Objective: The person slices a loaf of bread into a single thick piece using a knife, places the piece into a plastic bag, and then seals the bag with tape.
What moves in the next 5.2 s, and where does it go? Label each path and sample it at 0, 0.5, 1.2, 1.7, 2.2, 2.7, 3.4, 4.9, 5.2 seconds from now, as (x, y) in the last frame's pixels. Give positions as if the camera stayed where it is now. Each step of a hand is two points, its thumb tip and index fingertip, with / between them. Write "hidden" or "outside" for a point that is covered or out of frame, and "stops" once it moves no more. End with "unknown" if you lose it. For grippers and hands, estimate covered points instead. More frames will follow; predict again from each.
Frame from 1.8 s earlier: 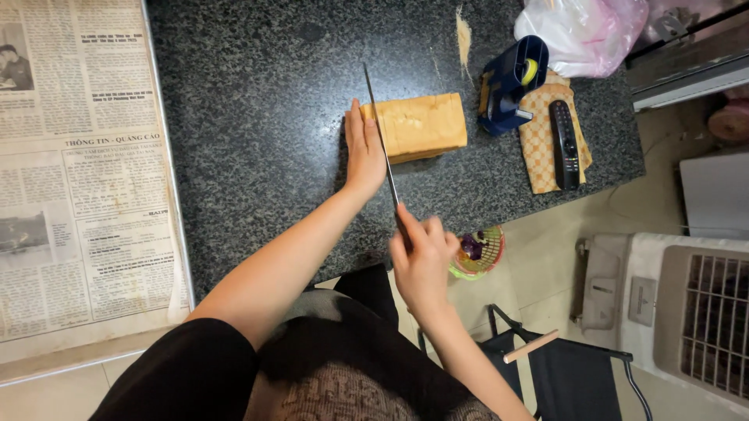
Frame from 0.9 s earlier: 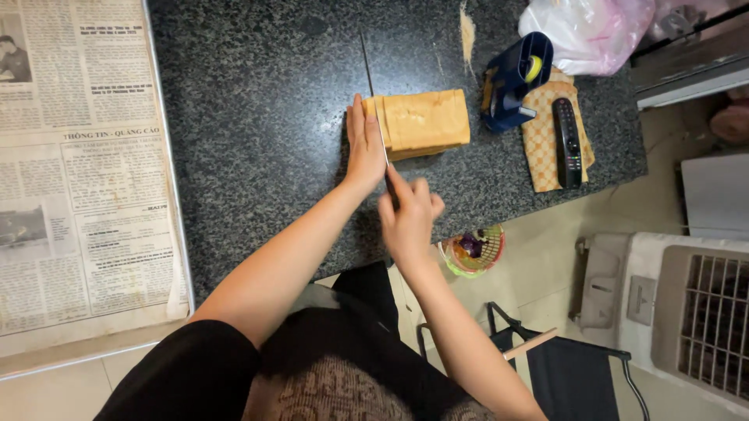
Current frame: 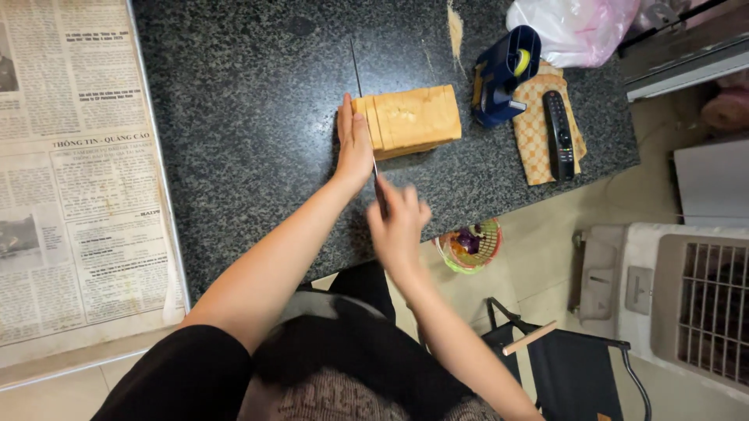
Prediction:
loaf of bread: (407, 120) (407, 120) (407, 120) (407, 120) (407, 120) (407, 120) (407, 120) (382, 3) (362, 13)
long bread knife with a dark handle: (370, 136) (372, 157) (372, 166) (373, 182) (366, 154) (360, 132) (471, 134) (510, 150) (510, 150)
left hand: (357, 115)/(347, 95) (358, 169)/(345, 101) (358, 168)/(350, 107) (357, 169)/(350, 106) (358, 167)/(349, 106) (361, 165)/(350, 106) (378, 161)/(343, 75) (339, 14)/outside (300, 12)/outside
right hand: (374, 203)/(380, 176) (376, 222)/(382, 198) (378, 232)/(383, 208) (380, 250)/(386, 225) (371, 218)/(377, 195) (368, 194)/(372, 171) (461, 210)/(470, 189) (429, 23)/outside (427, 32)/(435, 13)

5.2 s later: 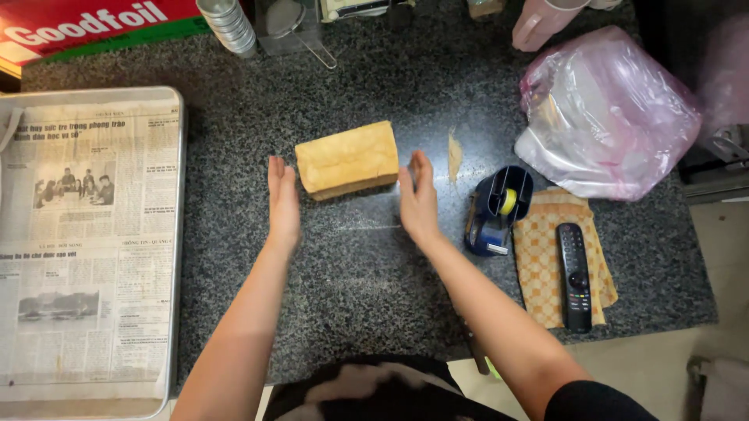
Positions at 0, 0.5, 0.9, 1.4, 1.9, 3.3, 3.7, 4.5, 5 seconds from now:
loaf of bread: (346, 160) (338, 180) (329, 250) (295, 270) (251, 272) (162, 309) (174, 299) (228, 307) (267, 278)
long bread knife with a dark handle: (454, 296) (454, 296) (454, 296) (461, 279) (434, 310) (278, 327) (375, 247) (296, 221) (417, 235)
left hand: (287, 169)/(271, 156) (290, 188)/(301, 174) (315, 253)/(340, 238) (279, 272)/(302, 259) (247, 275)/(274, 260) (171, 312)/(197, 289) (183, 304)/(207, 288) (221, 314)/(245, 296) (264, 290)/(287, 279)
right hand: (404, 171)/(418, 151) (353, 217)/(371, 172) (332, 320)/(322, 296) (462, 296)/(479, 279) (441, 304)/(441, 295) (298, 322)/(293, 319) (387, 248)/(386, 239) (303, 216)/(306, 215) (424, 236)/(425, 230)

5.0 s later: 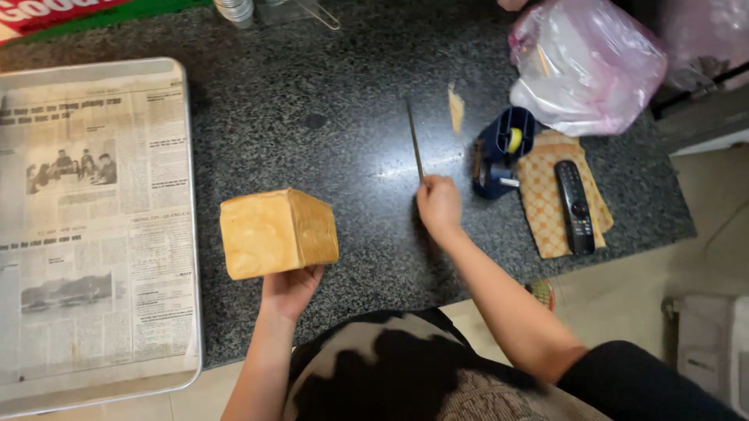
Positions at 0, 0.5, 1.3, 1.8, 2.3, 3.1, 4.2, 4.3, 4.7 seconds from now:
loaf of bread: (279, 233) (293, 223) (301, 221) (300, 210) (328, 197) (363, 183) stops
long bread knife with a dark handle: (421, 178) (444, 196) (451, 182) stops
left hand: (278, 243)/(297, 233) (288, 232)/(310, 223) (290, 234)/(308, 224) (266, 232)/(249, 209) (367, 235)/(325, 186) (494, 230)/(496, 171) (467, 205)/(466, 194) (466, 206)/(465, 193) (469, 212)/(464, 199)
right hand: (424, 184)/(425, 180) (449, 204)/(448, 202) (417, 211)/(426, 188) (341, 216)/(354, 186) (369, 196)/(353, 196) (467, 163)/(411, 159) (537, 116)/(537, 116) (538, 113)/(541, 116) (545, 97)/(558, 103)

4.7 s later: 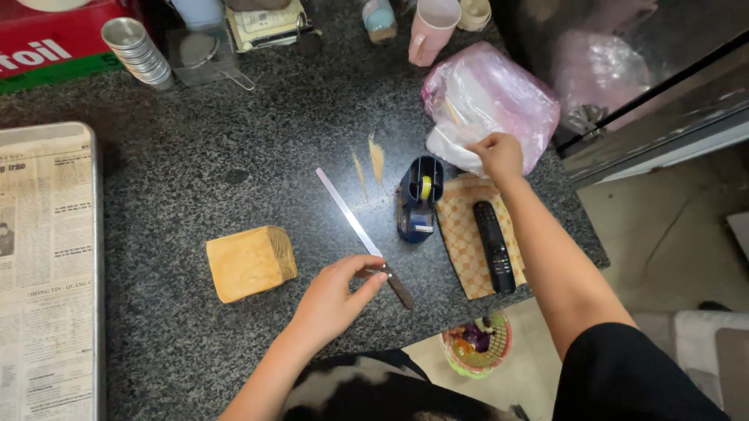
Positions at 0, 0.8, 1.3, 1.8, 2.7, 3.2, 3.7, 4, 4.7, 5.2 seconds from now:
clear plastic bag: (461, 138) (370, 221) (360, 251) (341, 322) (300, 362) (274, 333) (287, 354) outside (215, 188) (242, 167)
left hand: (382, 279)/(380, 264) (318, 240)/(320, 218) (265, 237)/(279, 231) (364, 305)/(380, 297) (338, 302)/(354, 285) (327, 304)/(326, 294) (300, 299)/(307, 293) (359, 324)/(367, 347) (191, 218)/(205, 193) (213, 193)/(216, 185)
right hand: (467, 147)/(480, 152) (523, 158)/(497, 163) (457, 224)/(465, 219) (395, 310)/(370, 270) (374, 295)/(373, 278) (358, 312)/(367, 294) (387, 410)/(397, 377) (550, 241)/(519, 268) (344, 218)/(333, 206) (341, 176)/(320, 169)

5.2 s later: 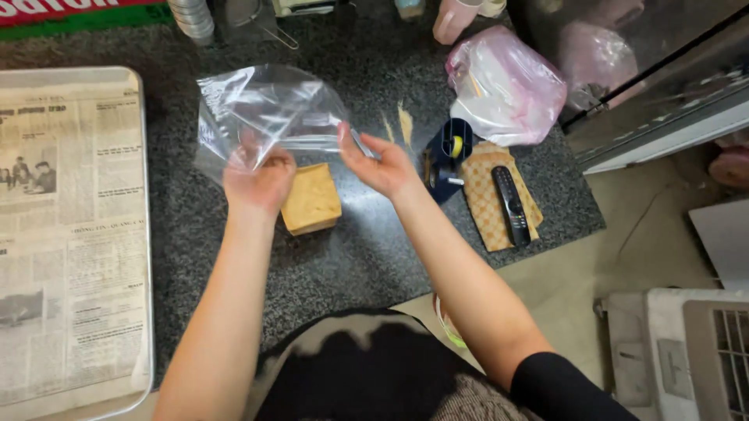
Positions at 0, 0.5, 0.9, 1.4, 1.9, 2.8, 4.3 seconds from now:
loaf of bread: (310, 199) (310, 199) (310, 199) (310, 199) (310, 199) (310, 199) (308, 220)
clear plastic bag: (272, 117) (271, 172) (287, 226) (301, 245) (304, 251) (306, 235) (304, 216)
left hand: (241, 140)/(245, 131) (249, 189)/(260, 183) (269, 225)/(280, 222) (268, 224)/(280, 218) (269, 202)/(286, 200) (278, 224)/(268, 222) (268, 202)/(272, 191)
right hand: (362, 135)/(343, 127) (355, 175)/(342, 166) (357, 203)/(347, 204) (346, 203)/(340, 196) (342, 192)/(332, 199) (342, 217)/(347, 206) (339, 210)/(321, 213)

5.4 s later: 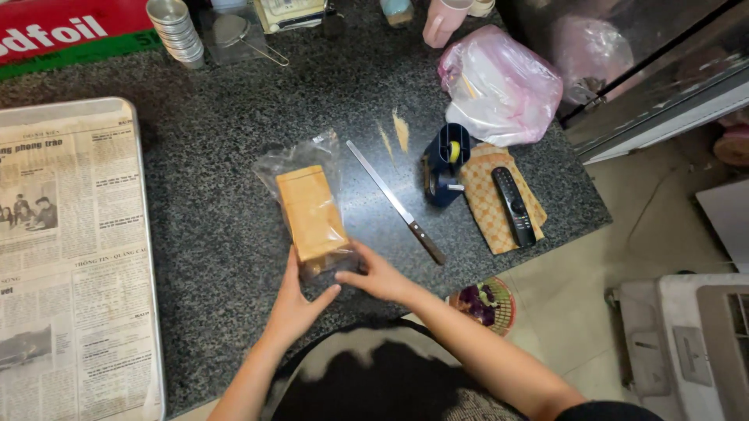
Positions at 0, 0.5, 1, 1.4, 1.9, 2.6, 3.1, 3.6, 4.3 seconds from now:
loaf of bread: (314, 219) (307, 214) (321, 255) (327, 273) (340, 283) (328, 254) (309, 247) stops
clear plastic bag: (309, 205) (304, 215) (316, 252) (324, 275) (334, 276) (313, 251) (307, 238) (298, 230) (302, 226)
left hand: (333, 284)/(293, 244) (263, 218)/(264, 219) (261, 245)/(261, 238) (288, 195)/(289, 188) (358, 308)/(318, 249) (292, 286)/(298, 230) (256, 260)/(277, 251) (268, 270)/(210, 216) (291, 249)/(265, 226)
right hand: (339, 276)/(344, 237) (349, 197)/(348, 195) (372, 252)/(369, 225) (363, 279)/(360, 252) (314, 246)/(286, 198) (341, 209)/(346, 205) (362, 224)/(374, 225) (380, 241)/(381, 196) (334, 226)/(351, 193)

